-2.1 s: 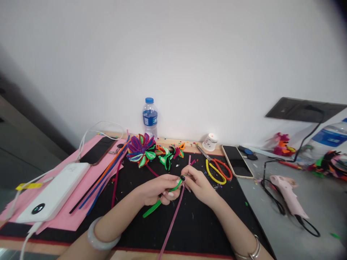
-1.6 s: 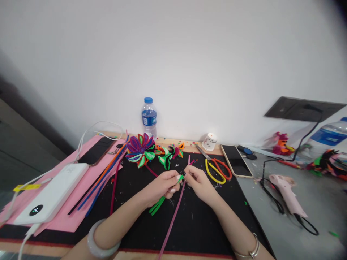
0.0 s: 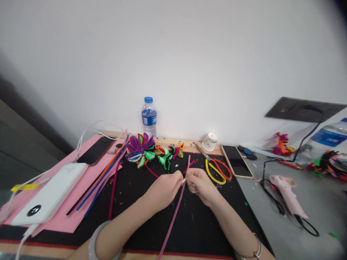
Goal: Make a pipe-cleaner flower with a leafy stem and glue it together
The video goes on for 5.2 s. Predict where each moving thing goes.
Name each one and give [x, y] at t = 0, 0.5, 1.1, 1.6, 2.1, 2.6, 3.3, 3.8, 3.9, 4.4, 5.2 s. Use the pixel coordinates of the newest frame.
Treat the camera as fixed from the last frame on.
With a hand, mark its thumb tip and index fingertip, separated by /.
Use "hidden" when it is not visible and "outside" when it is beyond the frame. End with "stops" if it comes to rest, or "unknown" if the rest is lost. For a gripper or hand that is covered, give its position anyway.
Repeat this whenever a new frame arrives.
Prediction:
green pipe-cleaner stem with leaf: [175, 186] [166, 194] [166, 193] [175, 184] [164, 195] [165, 191] [176, 183] [164, 196] [164, 195] [176, 184] [163, 193]
left hand: [183, 181]/[180, 187] [181, 175]/[180, 179] [183, 176]/[176, 181] [182, 177]/[179, 184] [182, 180]/[177, 184] [181, 174]/[176, 182] [182, 175]/[179, 184] [182, 179]/[178, 183] [182, 177]/[177, 184] [181, 179]/[180, 186] [181, 177]/[176, 182]
right hand: [185, 177]/[193, 182] [186, 175]/[183, 175] [188, 174]/[190, 181] [186, 172]/[191, 181] [184, 180]/[184, 181] [186, 174]/[192, 181] [187, 169]/[190, 177] [188, 177]/[185, 183] [187, 177]/[186, 184] [184, 174]/[193, 180] [187, 178]/[184, 184]

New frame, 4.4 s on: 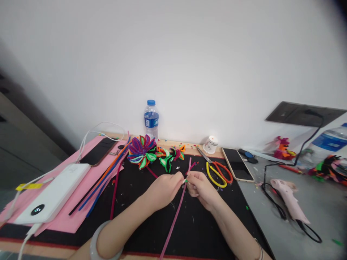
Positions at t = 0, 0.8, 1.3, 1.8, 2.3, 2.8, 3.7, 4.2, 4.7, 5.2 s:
green pipe-cleaner stem with leaf: [177, 186] [164, 195] [177, 185] [170, 173] [176, 168] [190, 169] [184, 173] [180, 173] [187, 175] [186, 175]
left hand: [182, 181]/[181, 188] [182, 179]/[177, 184] [182, 179]/[181, 185] [169, 159]/[171, 162] [169, 161]/[169, 163] [181, 176]/[182, 177] [180, 179]/[177, 183] [180, 176]/[176, 179] [181, 182]/[180, 186] [183, 181]/[182, 183]
right hand: [185, 176]/[194, 183] [188, 180]/[185, 186] [185, 176]/[191, 183] [185, 174]/[183, 177] [185, 176]/[181, 181] [199, 164]/[201, 168] [189, 170]/[192, 174] [189, 171]/[193, 174] [184, 176]/[185, 179] [184, 176]/[187, 179]

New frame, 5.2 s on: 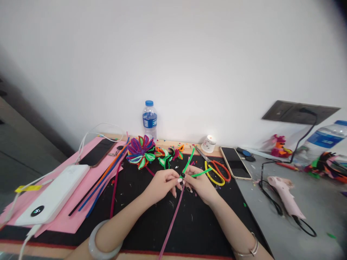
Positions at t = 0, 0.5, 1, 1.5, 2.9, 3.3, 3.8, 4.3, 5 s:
left hand: [181, 180]/[180, 182] [181, 177]/[179, 180] [177, 179]/[179, 183] [179, 182]/[180, 186] [183, 185]/[185, 179] [180, 182]/[179, 184] [185, 184]/[183, 189] [184, 184]/[181, 189] [183, 182]/[182, 187]
right hand: [183, 175]/[185, 178] [185, 171]/[185, 179] [181, 173]/[183, 187] [183, 177]/[190, 183] [185, 173]/[193, 181] [184, 175]/[192, 182] [185, 181]/[192, 187] [186, 179]/[195, 187] [184, 178]/[189, 186]

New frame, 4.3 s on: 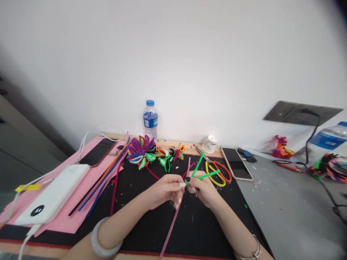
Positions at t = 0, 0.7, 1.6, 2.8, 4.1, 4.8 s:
left hand: [185, 185]/[182, 190] [184, 182]/[183, 187] [181, 182]/[183, 180] [186, 187]/[184, 184] [184, 194]/[180, 195] [183, 179]/[183, 180]
right hand: [187, 180]/[196, 187] [185, 179]/[190, 187] [186, 174]/[191, 187] [186, 174]/[192, 186] [187, 184]/[195, 194] [188, 171]/[192, 186]

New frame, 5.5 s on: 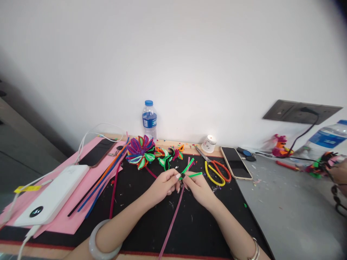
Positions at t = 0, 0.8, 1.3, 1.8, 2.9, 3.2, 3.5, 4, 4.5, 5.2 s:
green pipe-cleaner stem with leaf: [183, 175] [181, 175] [182, 182] [183, 181] [183, 177] [184, 174] [184, 176] [184, 176] [183, 179] [182, 181]
left hand: [181, 175]/[179, 182] [178, 178]/[178, 184] [177, 180]/[181, 182] [176, 179]/[180, 180] [178, 178]/[178, 184] [176, 178]/[179, 175] [175, 177]/[177, 179] [177, 170]/[174, 180] [180, 179]/[178, 187] [179, 174]/[175, 185]
right hand: [184, 176]/[189, 189] [194, 164]/[191, 177] [182, 178]/[185, 187] [182, 178]/[184, 184] [183, 178]/[183, 182] [185, 172]/[187, 178] [183, 176]/[186, 179] [183, 175]/[183, 179] [183, 178]/[184, 184] [182, 181]/[184, 185]

